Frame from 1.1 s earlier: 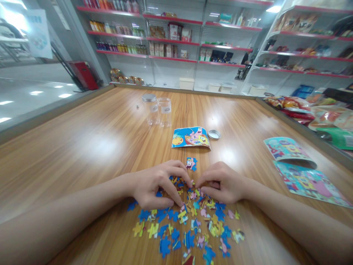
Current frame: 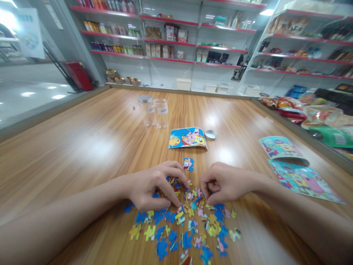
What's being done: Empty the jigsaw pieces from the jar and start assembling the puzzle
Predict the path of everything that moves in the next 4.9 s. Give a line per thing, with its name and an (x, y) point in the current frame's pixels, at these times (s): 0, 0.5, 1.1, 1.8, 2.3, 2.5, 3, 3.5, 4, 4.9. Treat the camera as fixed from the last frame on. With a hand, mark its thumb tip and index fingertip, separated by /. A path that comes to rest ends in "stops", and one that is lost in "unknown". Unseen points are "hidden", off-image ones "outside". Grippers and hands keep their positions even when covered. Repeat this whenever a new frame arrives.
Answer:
left hand: (172, 206)/(181, 211) (171, 206)/(180, 211) (172, 206)/(181, 211) (172, 201)/(177, 207) (174, 188)/(186, 193) (175, 191)/(190, 192) (178, 210)/(192, 201) (180, 183)/(189, 178) (180, 179)/(188, 174) (178, 181)/(186, 180)
right hand: (211, 204)/(209, 200) (203, 216)/(215, 199) (202, 219)/(214, 203) (207, 214)/(216, 201) (204, 194)/(212, 192) (198, 191)/(206, 186) (196, 185)/(202, 180) (198, 188)/(194, 180) (195, 182)/(195, 177) (195, 183)/(197, 180)

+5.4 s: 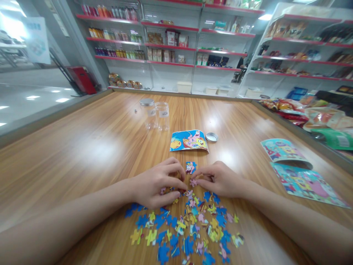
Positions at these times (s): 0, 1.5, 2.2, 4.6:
pink jigsaw piece: (194, 183) (186, 174) (186, 172) (181, 171)
left hand: (179, 195)/(191, 192) (178, 177)/(186, 177) (179, 181)/(190, 179) unknown
right hand: (197, 183)/(193, 181) (200, 176)/(197, 177) (199, 177)/(198, 177) (198, 156)/(196, 156)

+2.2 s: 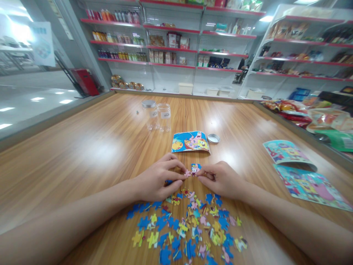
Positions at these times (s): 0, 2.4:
right hand: (201, 178)/(199, 179) (199, 158)/(197, 157)

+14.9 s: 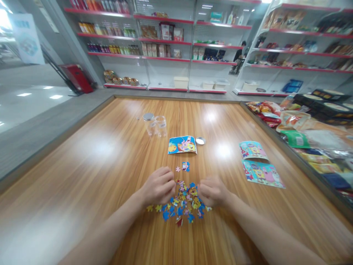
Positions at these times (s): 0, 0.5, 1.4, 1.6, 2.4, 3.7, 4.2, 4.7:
left hand: (173, 184)/(168, 192) (165, 192)/(159, 208) (160, 173)/(157, 180) (162, 160)/(157, 167) (169, 172)/(165, 174) (163, 181)/(163, 180) (171, 170)/(165, 172) (178, 162)/(176, 166)
right hand: (200, 191)/(199, 184) (212, 188)/(221, 203) (201, 181)/(208, 188) (197, 167)/(204, 172) (192, 175)/(200, 177) (191, 175)/(199, 177) (190, 180)/(191, 181) (192, 168)/(190, 169)

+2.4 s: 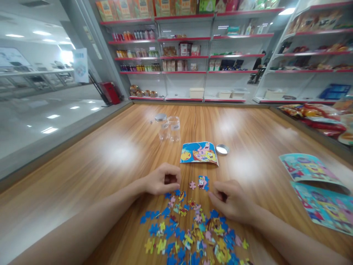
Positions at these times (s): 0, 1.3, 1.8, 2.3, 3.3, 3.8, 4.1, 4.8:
left hand: (181, 188)/(176, 189) (172, 200)/(172, 199) (183, 185)/(176, 187) (194, 174)/(190, 179) (194, 186)/(202, 185) (193, 186)/(201, 184) (193, 187)/(202, 186) (196, 200)/(201, 187)
right hand: (213, 196)/(226, 201) (212, 196)/(224, 201) (211, 205)/(212, 206) (212, 186)/(209, 186) (210, 190)/(205, 186) (210, 190)/(205, 186) (211, 199)/(202, 199) (214, 201)/(203, 203)

